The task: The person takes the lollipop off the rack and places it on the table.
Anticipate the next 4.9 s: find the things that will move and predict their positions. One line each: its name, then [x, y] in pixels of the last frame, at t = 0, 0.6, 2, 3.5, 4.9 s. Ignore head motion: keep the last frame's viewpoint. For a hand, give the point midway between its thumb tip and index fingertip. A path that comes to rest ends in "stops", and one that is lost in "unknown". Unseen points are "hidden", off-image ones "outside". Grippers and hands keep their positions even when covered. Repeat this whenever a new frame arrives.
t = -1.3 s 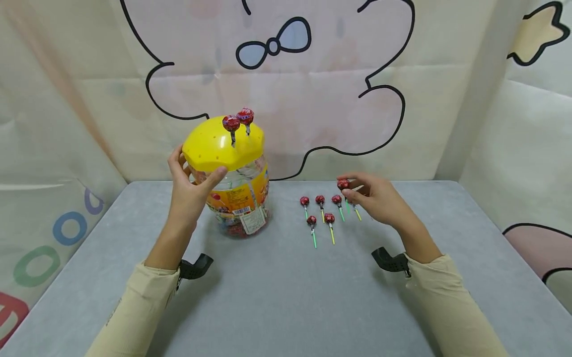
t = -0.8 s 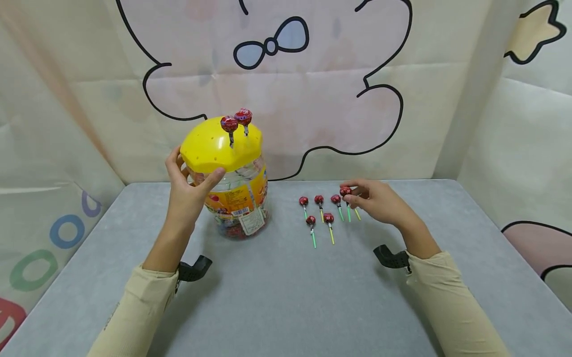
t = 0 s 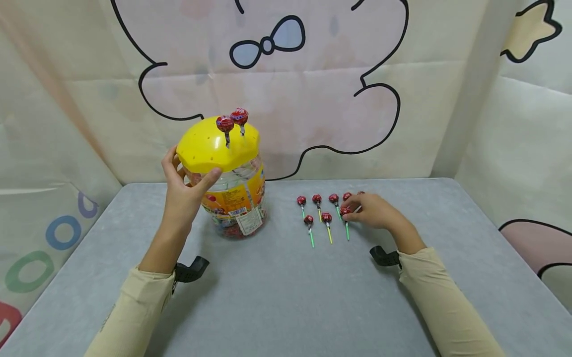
red lollipop with yellow stick: [240, 116] [240, 116] [240, 116] [245, 114] [344, 159]
right hand: [347, 215] [346, 218] [256, 174] [244, 118] [343, 165]

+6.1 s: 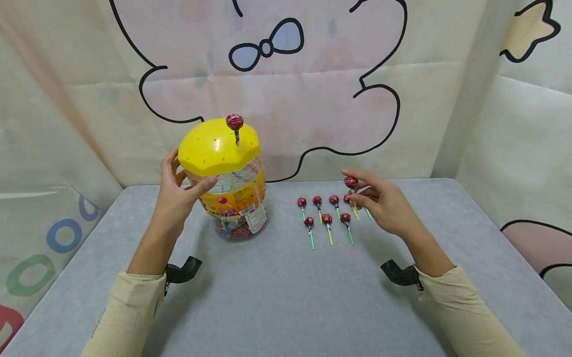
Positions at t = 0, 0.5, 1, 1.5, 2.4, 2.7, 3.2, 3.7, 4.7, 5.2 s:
red lollipop with yellow stick: [351, 181] [362, 187] [361, 208] [363, 214] stops
red lollipop with yellow stick: [234, 122] [234, 122] [234, 122] [234, 122] [234, 122] [234, 122] [234, 122] [234, 122] [246, 103] [266, 115]
right hand: [352, 186] [365, 191] [365, 210] [365, 217] [360, 211] [296, 185] [249, 172] [255, 141] [246, 110] [267, 122]

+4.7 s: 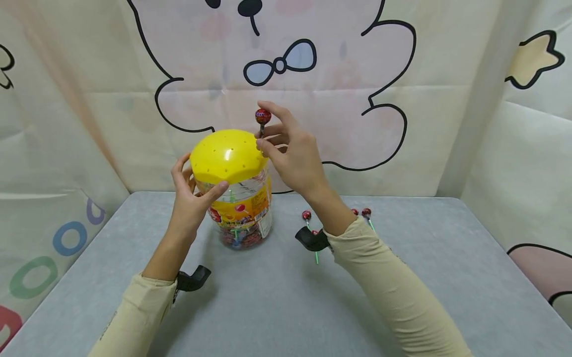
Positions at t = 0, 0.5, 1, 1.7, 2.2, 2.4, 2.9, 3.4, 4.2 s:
red lollipop with yellow stick: [263, 116] [281, 129] [299, 150] [327, 168] [350, 182] [360, 176] [371, 198] [383, 211] [382, 227]
right hand: [261, 122] [280, 134] [299, 154] [328, 173] [352, 188] [362, 181] [375, 205] [388, 218] [384, 231]

